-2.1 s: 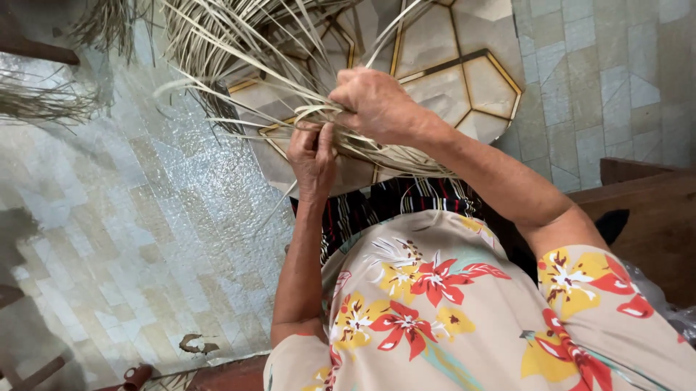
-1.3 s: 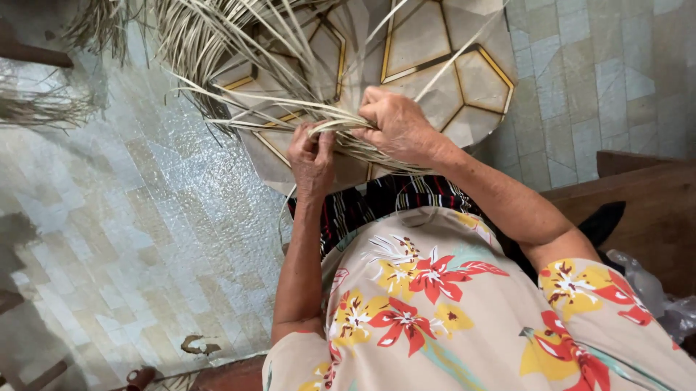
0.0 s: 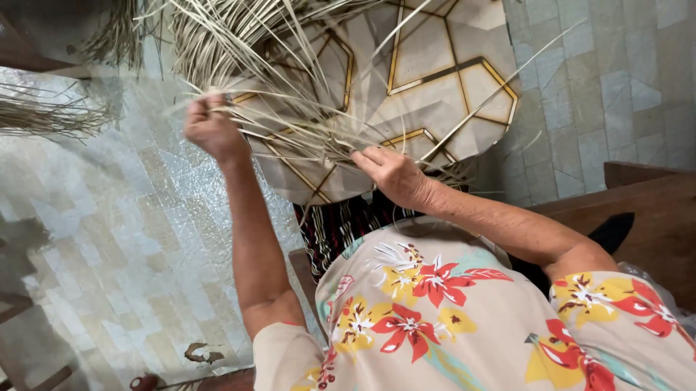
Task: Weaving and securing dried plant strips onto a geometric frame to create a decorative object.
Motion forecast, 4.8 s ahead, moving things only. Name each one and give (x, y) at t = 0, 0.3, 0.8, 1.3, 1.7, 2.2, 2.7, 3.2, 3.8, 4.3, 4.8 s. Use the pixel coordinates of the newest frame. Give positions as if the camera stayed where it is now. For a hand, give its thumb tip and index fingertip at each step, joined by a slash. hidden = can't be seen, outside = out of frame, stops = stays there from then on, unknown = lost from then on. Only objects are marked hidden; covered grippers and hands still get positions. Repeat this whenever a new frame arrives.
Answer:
partly woven bundle of dried strips: (341, 149) (338, 145) (335, 138) (331, 138) (331, 140) (333, 141) (333, 144) (329, 160) stops
long thin dried plant strip: hidden hidden hidden hidden (304, 20) (312, 19) (326, 63) (344, 85) (196, 173) (134, 166) (339, 143)
left hand: (216, 92)/(223, 107) (219, 114)/(182, 130) (332, 142)/(322, 145) (325, 141)/(324, 149) (327, 142)/(327, 150) (328, 144)/(325, 153) (320, 149)/(318, 153) (365, 110)/(362, 84) (231, 158)/(239, 151) (119, 200)/(125, 182) (314, 162)/(353, 145)
right hand: (358, 163)/(354, 157) (360, 161)/(352, 154) (357, 169)/(349, 155) (350, 47)/(348, 55) (346, 41)/(344, 48) (356, 42)/(344, 45) (374, 60)/(373, 60) (409, 103)/(406, 101) (358, 92)/(347, 59) (384, 77)/(390, 88) (323, 204)/(336, 207)

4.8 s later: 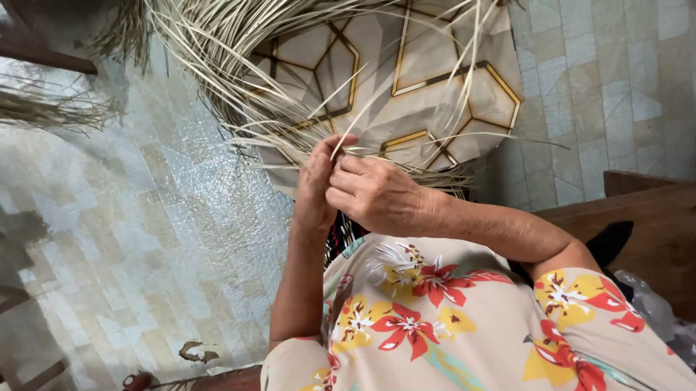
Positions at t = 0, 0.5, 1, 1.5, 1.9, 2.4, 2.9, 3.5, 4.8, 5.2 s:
partly woven bundle of dried strips: (326, 150) (326, 150) (326, 150) (343, 153) (335, 160) (337, 162) (335, 164) (323, 159) (333, 152) (335, 149)
long thin dried plant strip: (346, 136) (275, 168) (323, 173) (369, 123) (369, 119) hidden hidden hidden hidden hidden
left hand: (320, 154)/(359, 139) (193, 110)/(200, 115) (175, 101)/(152, 108) (352, 165)/(348, 151) (311, 182)/(311, 185) (328, 163)/(324, 167) (323, 165)/(324, 166) (318, 165)/(319, 163) (327, 158)/(327, 157) (331, 155)/(330, 154)
right hand: (329, 196)/(341, 200) (432, 262)/(439, 261) (501, 222)/(493, 216) (356, 160)/(362, 163) (434, 57)/(447, 60) (346, 167)/(351, 165) (341, 173)/(345, 173) (320, 170)/(323, 167) (308, 131)/(296, 117) (339, 153)/(332, 155)

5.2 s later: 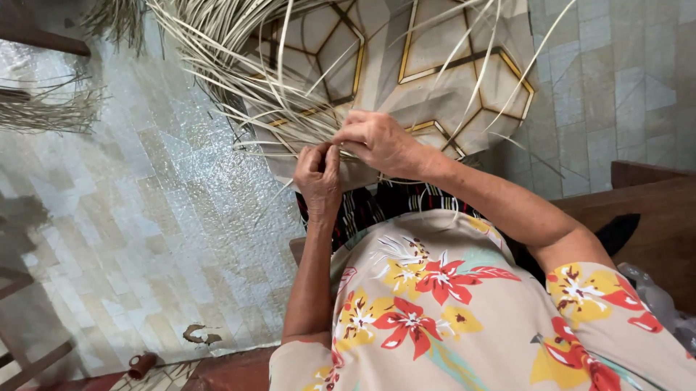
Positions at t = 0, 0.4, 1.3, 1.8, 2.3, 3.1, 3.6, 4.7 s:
partly woven bundle of dried strips: (338, 138) (334, 142) (349, 136) (341, 131) (347, 133) (357, 144) (349, 148) (336, 172)
left hand: (334, 144)/(334, 143) (335, 147)/(338, 149) (342, 141)/(342, 139) (339, 141)/(341, 143) (337, 140)/(338, 151) (347, 139)/(342, 152) (251, 105)/(246, 108) (280, 114)/(306, 112)
right hand: (343, 143)/(336, 145) (330, 154)/(332, 147) (356, 149)/(364, 147) (345, 140)/(334, 144) (348, 124)/(360, 128) (363, 205)/(352, 196) (367, 155)/(362, 152) (432, 214)/(411, 186)

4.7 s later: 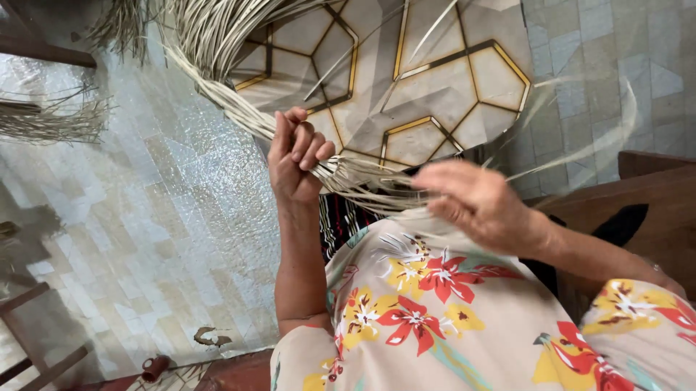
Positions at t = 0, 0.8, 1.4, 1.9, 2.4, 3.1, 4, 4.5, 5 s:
partly woven bundle of dried strips: (333, 171) (377, 143) (368, 124) (366, 126) (370, 131) (352, 119) (345, 108) (329, 120) (329, 120)
long thin dried plant strip: hidden hidden hidden hidden hidden outside outside (303, 35) (312, 94)
right hand: (426, 209)/(405, 182) (392, 174)/(398, 185) (375, 159)/(384, 171) (387, 154)/(393, 155) (460, 192)/(461, 186) (392, 20)/(391, 24) outside/(431, 3) (295, 170)/(309, 169) (419, 166)/(412, 163)

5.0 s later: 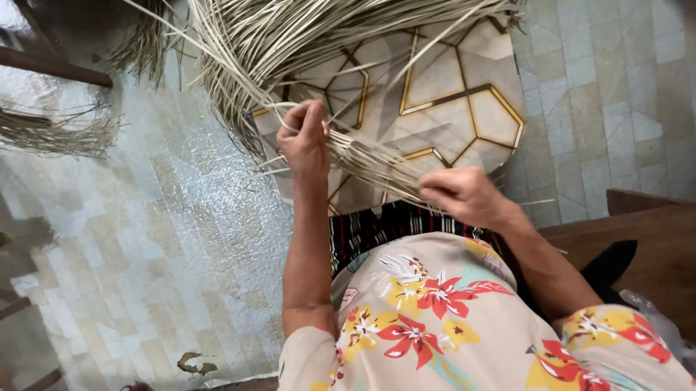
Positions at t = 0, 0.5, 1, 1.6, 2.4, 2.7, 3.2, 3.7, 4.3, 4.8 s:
partly woven bundle of dried strips: (344, 149) (344, 149) (344, 149) (344, 149) (344, 161) (346, 159) (362, 169) (352, 170) (345, 164) (351, 164)
long thin dried plant strip: (326, 125) (409, 147) (415, 133) (407, 133) (408, 98) hidden hidden hidden hidden hidden
left hand: (319, 107)/(314, 112) (309, 95)/(304, 94) (268, 73)/(265, 75) (354, 153)/(350, 142) (317, 183)/(317, 185) (332, 171)/(330, 168) (350, 176)/(344, 175) (339, 175)/(338, 173) (335, 170)/(337, 171) (339, 167)/(340, 167)
right hand: (423, 194)/(416, 192) (577, 233)/(573, 229) (615, 211)/(604, 211) (416, 176)/(411, 175) unknown

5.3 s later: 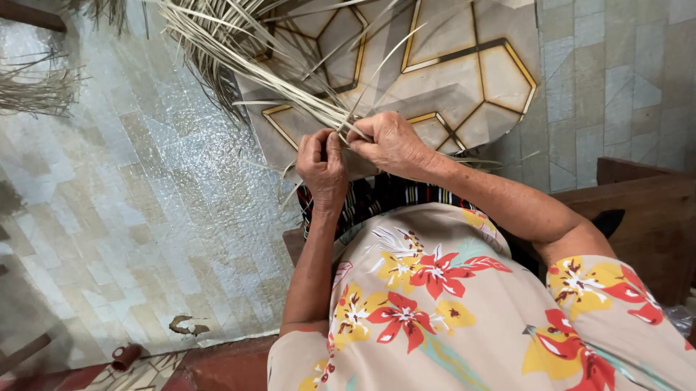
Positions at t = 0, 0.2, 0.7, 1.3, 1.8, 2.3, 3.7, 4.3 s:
right hand: (351, 144)/(351, 144) (349, 132)/(335, 136) (327, 127)/(346, 120) (342, 146)/(341, 139) (347, 131)/(363, 131) (350, 133)/(360, 131) (341, 139)/(342, 130) (353, 130)/(361, 131)

